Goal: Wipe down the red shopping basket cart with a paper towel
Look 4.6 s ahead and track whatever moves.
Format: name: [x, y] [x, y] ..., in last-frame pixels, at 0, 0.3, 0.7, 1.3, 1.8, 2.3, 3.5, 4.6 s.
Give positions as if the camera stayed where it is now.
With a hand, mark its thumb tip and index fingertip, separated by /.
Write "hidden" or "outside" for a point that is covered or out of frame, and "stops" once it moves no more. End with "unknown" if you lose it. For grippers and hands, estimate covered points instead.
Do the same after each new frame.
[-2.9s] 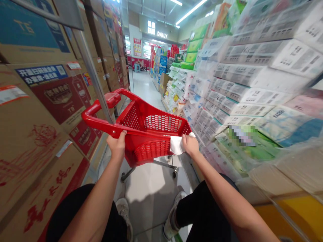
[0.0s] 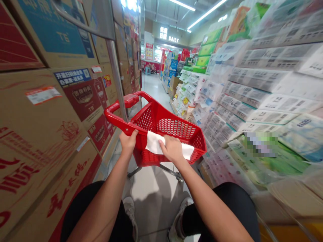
white paper towel: [168, 146] [189, 152] [160, 142] [186, 149] [161, 142] [174, 149] [158, 143] [159, 141]
right hand: [160, 141]/[164, 141] [189, 145]/[191, 147] [145, 137]/[153, 132] [184, 147]/[187, 143] [152, 136]/[156, 136] [168, 142]/[172, 142] [151, 137]/[155, 137] [150, 135]/[154, 136]

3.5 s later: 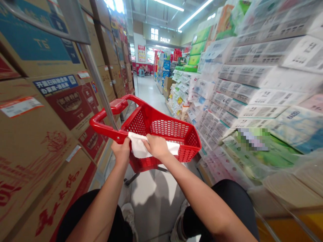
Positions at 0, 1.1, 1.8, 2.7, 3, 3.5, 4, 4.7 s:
white paper towel: [151, 146] [152, 144] [185, 149] [164, 149] [187, 150] [165, 146] [182, 150] [151, 143]
left hand: [128, 137]/[126, 135] [132, 137]/[127, 136] [127, 134]/[125, 134] [128, 136]/[126, 137] [130, 135]/[127, 135] [136, 136]/[133, 135] [130, 135]/[127, 135] [136, 137]/[132, 135]
right hand: [143, 141]/[148, 140] [142, 139]/[147, 139] [184, 146]/[187, 148] [157, 145]/[161, 145] [187, 147]/[190, 148] [155, 140]/[161, 141] [178, 144]/[182, 145] [140, 136]/[144, 138]

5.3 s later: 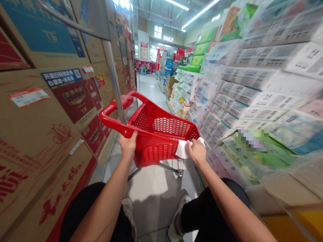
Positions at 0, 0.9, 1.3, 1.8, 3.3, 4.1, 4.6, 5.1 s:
white paper towel: [188, 148] [180, 147] [190, 148] [152, 140] [154, 165] [157, 163] [169, 161] [163, 164]
left hand: [136, 131]/[131, 129] [136, 131]/[132, 130] [140, 132]/[135, 130] [137, 131]/[133, 129] [135, 138]/[127, 125] [136, 136]/[126, 125] stops
right hand: [189, 142]/[192, 145] [172, 140]/[175, 143] [186, 140]/[187, 143] [143, 132]/[147, 135] [147, 172]/[155, 167] [147, 172]/[149, 171] [169, 157]/[171, 160] [163, 163]/[165, 164]

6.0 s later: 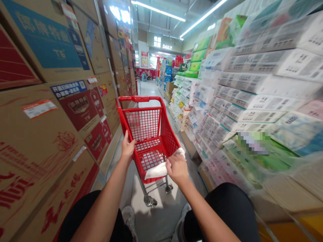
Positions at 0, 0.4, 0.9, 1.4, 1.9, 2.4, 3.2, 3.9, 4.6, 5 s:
red shopping basket cart: [149, 138] [150, 138] [149, 139] [148, 139] [149, 138] [150, 138] [150, 140] [153, 144] [159, 141] [161, 145]
white paper towel: [164, 167] [153, 170] [159, 170] [155, 176] [164, 166] [158, 170] [171, 164] [163, 176] [152, 176] [170, 167]
left hand: [136, 140]/[127, 130] [134, 140]/[126, 130] [134, 140]/[126, 130] [133, 139]/[125, 130] [133, 139]/[127, 128] [135, 139]/[128, 129] [135, 140]/[127, 130] [134, 142]/[131, 129] [130, 152]/[133, 143] [136, 150]/[139, 141]
right hand: [168, 160]/[169, 165] [141, 177]/[143, 174] [160, 171]/[156, 168] [165, 174]/[160, 168] [158, 169]/[161, 169] [141, 180]/[147, 174] [166, 168]/[169, 169] [154, 187]/[159, 183] [137, 189]/[140, 177] [170, 160]/[174, 159]

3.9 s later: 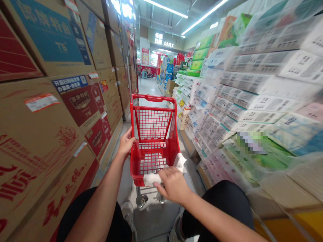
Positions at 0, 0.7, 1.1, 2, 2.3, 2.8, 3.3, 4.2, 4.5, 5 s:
red shopping basket cart: [154, 141] [161, 139] [163, 143] [162, 137] [160, 137] [164, 135] [165, 136] [163, 138] [163, 139] [160, 136]
white paper towel: [165, 173] [153, 173] [171, 164] [171, 147] [179, 142] [169, 146] [172, 147] [199, 140] [192, 144] [211, 125]
left hand: [136, 139]/[133, 126] [131, 149]/[134, 141] [137, 147]/[140, 138] [155, 153]/[149, 146] [148, 146]/[141, 147] [151, 149]/[145, 147] [149, 146]/[147, 147] [140, 139]/[137, 144] [147, 138]/[149, 135] [193, 171]/[191, 144]
right hand: [156, 183]/[161, 179] [139, 185]/[142, 173] [172, 157]/[176, 157] [171, 144]/[175, 143] [177, 140]/[179, 138] [159, 146]/[164, 144] [158, 146]/[163, 146] [197, 136]/[198, 131] [189, 140]/[187, 140] [226, 106]/[218, 109]

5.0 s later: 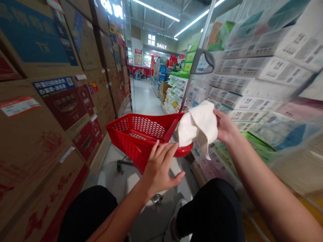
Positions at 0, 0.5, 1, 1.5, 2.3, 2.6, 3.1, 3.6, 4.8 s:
red shopping basket cart: [149, 138] [149, 133] [147, 131] [148, 131] [151, 130] [150, 132] [151, 130] [148, 130] [144, 134]
white paper towel: [199, 126] [176, 124] [165, 132] [162, 137] [150, 141] [162, 139] [149, 145] [151, 139] [165, 137]
left hand: [180, 170]/[178, 145] [159, 148]/[152, 151] [140, 143]/[143, 145] [133, 139]/[134, 145] [122, 137]/[126, 141] [121, 137]/[126, 140] [124, 138]/[125, 143] [126, 137]/[125, 144] [114, 136]/[120, 141]
right hand: [212, 107]/[205, 110] [184, 120]/[183, 128] [167, 127]/[160, 127] [164, 129]/[160, 125] [149, 136]/[146, 126] [167, 129]/[165, 122] [147, 133]/[148, 127] [145, 147]/[144, 131] [170, 134]/[170, 130]

